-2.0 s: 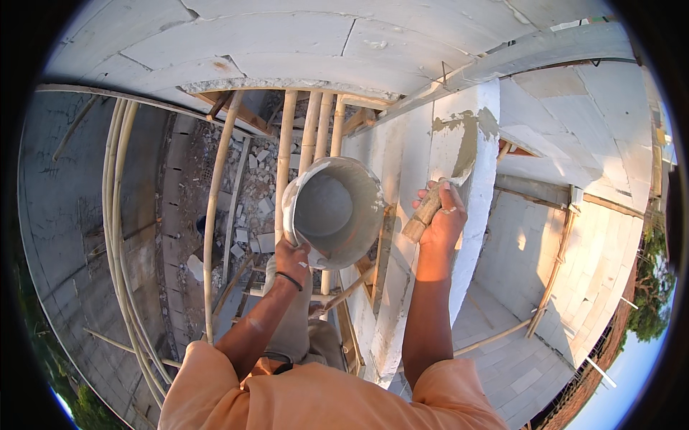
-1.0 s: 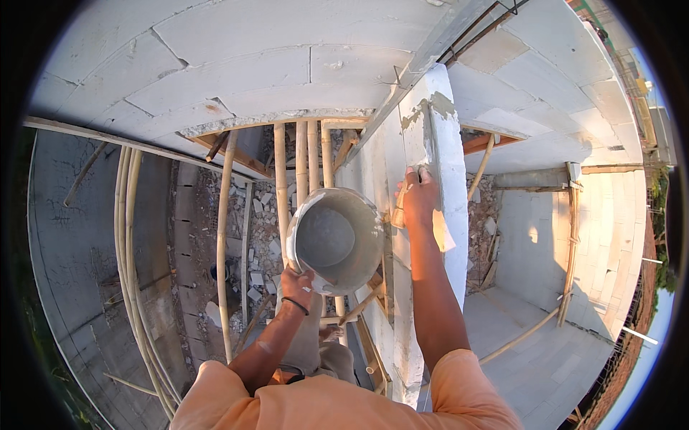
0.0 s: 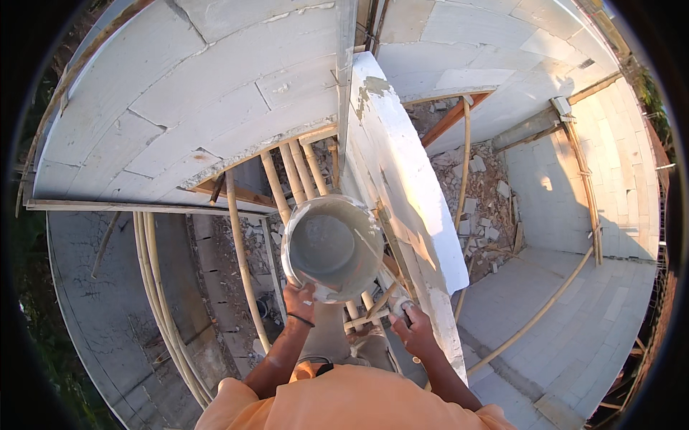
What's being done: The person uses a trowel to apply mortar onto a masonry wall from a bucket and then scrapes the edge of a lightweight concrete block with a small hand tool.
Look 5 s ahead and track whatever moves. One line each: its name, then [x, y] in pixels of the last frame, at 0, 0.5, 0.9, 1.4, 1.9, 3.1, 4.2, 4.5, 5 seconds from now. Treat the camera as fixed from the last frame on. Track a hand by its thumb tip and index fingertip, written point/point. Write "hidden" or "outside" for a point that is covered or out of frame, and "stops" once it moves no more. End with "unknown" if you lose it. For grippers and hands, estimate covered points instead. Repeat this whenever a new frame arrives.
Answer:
mortar bucket: [332, 247] [375, 331] [393, 349] [389, 347] [361, 358] [318, 359] [333, 288] [327, 274] [330, 274]
wooden-handled trowel: [396, 301] [403, 356] [413, 374] [391, 364] [403, 392] [344, 349] [355, 290] [345, 269] [346, 267]
left hand: [310, 285]/[307, 274] [352, 367]/[349, 358] [370, 377]/[371, 368] [362, 368]/[365, 362] [341, 392]/[342, 386] [325, 389]/[318, 379] [322, 310]/[321, 299] [324, 297]/[322, 291] [321, 287]/[318, 290]
right hand: [392, 317]/[396, 303] [411, 388]/[417, 378] [419, 401]/[423, 391] [396, 389]/[400, 378] [420, 419]/[429, 405] [395, 414]/[395, 403] [371, 396]/[372, 393] [368, 396]/[369, 393] [367, 390]/[368, 386]

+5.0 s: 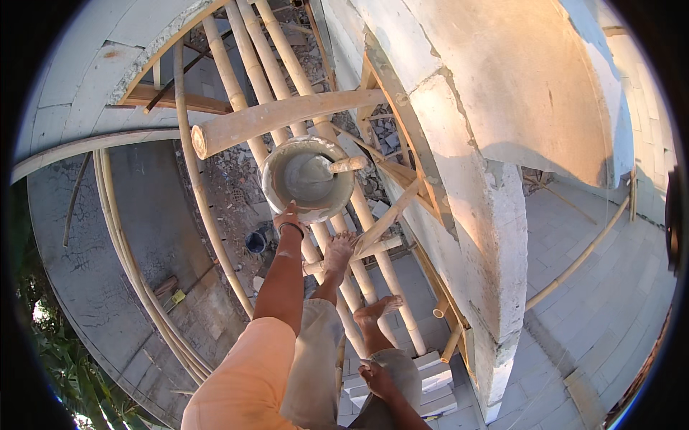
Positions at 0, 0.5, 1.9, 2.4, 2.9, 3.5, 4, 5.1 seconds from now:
claw hammer with yellow and black handle: hidden outside [426, 413] [424, 413] [422, 413] outside [572, 395] hidden
left hand: [291, 201]/[288, 207] [313, 189]/[300, 177] [347, 376]/[335, 347] [349, 371]/[337, 344] [341, 363]/[321, 342] outside/[410, 11] outside [505, 0]/[575, 18]
right hand: [360, 370]/[363, 361] [381, 375]/[382, 368] [414, 415]/[410, 421] [418, 410]/[419, 414] [389, 413]/[397, 407] [427, 415]/[433, 405] [488, 368]/[503, 351] [525, 290]/[532, 280]

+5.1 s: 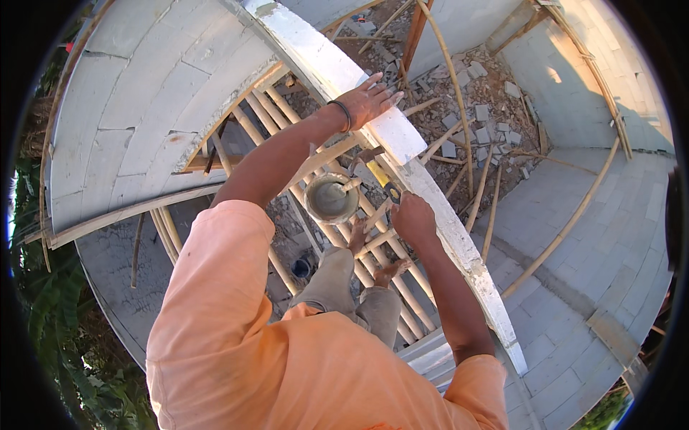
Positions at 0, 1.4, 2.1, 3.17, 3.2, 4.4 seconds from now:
claw hammer with yellow and black handle: [380, 175] [361, 202] [375, 183] [377, 177] [376, 178] [420, 162]
right hand: [395, 207]/[405, 205] [387, 219]/[395, 214] [390, 208]/[399, 205] [392, 202]/[403, 197] [392, 201]/[402, 197] [419, 196]/[421, 199]

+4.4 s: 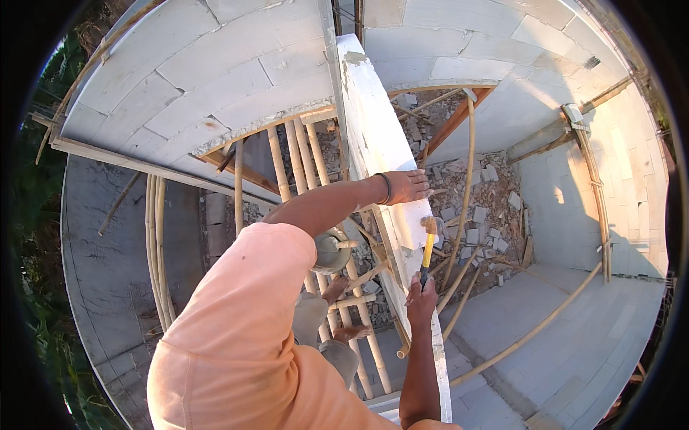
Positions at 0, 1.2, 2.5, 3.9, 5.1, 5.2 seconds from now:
claw hammer with yellow and black handle: [427, 250] [402, 395] [425, 160] [372, 407] hidden hidden
left hand: [405, 195]/[430, 189] [311, 327]/[306, 321] [413, 189]/[396, 192] [406, 284]/[404, 282] [314, 353]/[316, 347] [319, 360]/[323, 357]
right hand: [417, 278]/[416, 281] [384, 403]/[387, 406] [431, 187]/[440, 187] [351, 416]/[354, 420] [393, 419]/[393, 423] [393, 419]/[393, 423]

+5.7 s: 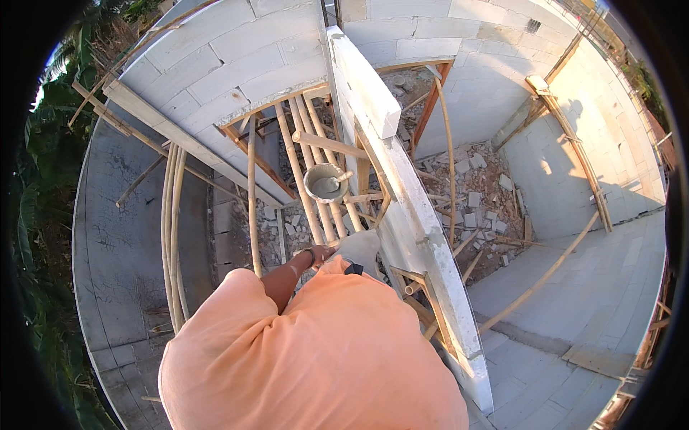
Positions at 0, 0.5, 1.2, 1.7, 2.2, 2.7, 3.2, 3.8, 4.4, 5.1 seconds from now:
claw hammer with yellow and black handle: hidden hidden hidden hidden [386, 390] [402, 402] [409, 407] [416, 412] [416, 412] hidden
left hand: [324, 263]/[329, 248] [344, 261]/[337, 266] [339, 269]/[323, 278] [328, 270]/[314, 268] [342, 298]/[333, 288] [343, 283]/[323, 269] [347, 278]/[328, 268] [332, 270]/[318, 267] [315, 227]/[312, 234] [322, 205]/[319, 204]
right hand: [397, 308]/[397, 316] [392, 325]/[388, 333] [368, 339]/[360, 346] [364, 356]/[354, 361] [372, 386]/[363, 391] [388, 400]/[382, 403] [400, 416]/[401, 418] [341, 373]/[336, 372] [381, 363]/[374, 362] [395, 364]/[390, 365]

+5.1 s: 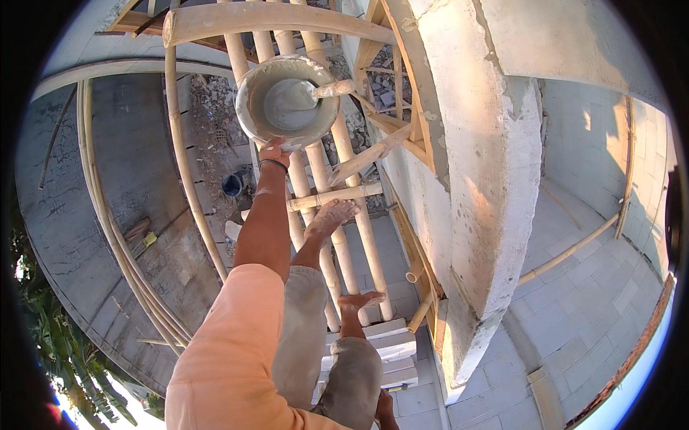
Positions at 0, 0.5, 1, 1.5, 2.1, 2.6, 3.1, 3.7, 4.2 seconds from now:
mortar bucket: [287, 103] [215, 223] [328, 391] outside [421, 406] [337, 363] [213, 316] [263, 343] [274, 350]
wooden-handled trowel: [317, 94] [251, 232] outside outside outside outside [510, 224] [505, 220] [458, 228]
left hand: [280, 136]/[277, 131] [210, 264]/[198, 249] [271, 384]/[257, 364] [369, 427]/[353, 415] [361, 405]/[347, 393] [296, 366]/[273, 335] [202, 347]/[174, 302] [237, 366]/[214, 324] [242, 373]/[216, 332]
right hand: [377, 391]/[371, 387] [387, 376]/[388, 368] [357, 408]/[372, 391] outside/[465, 423] outside/[422, 428] [439, 419]/[424, 403] [481, 233]/[490, 233] [469, 234]/[484, 235] [421, 242]/[438, 242]

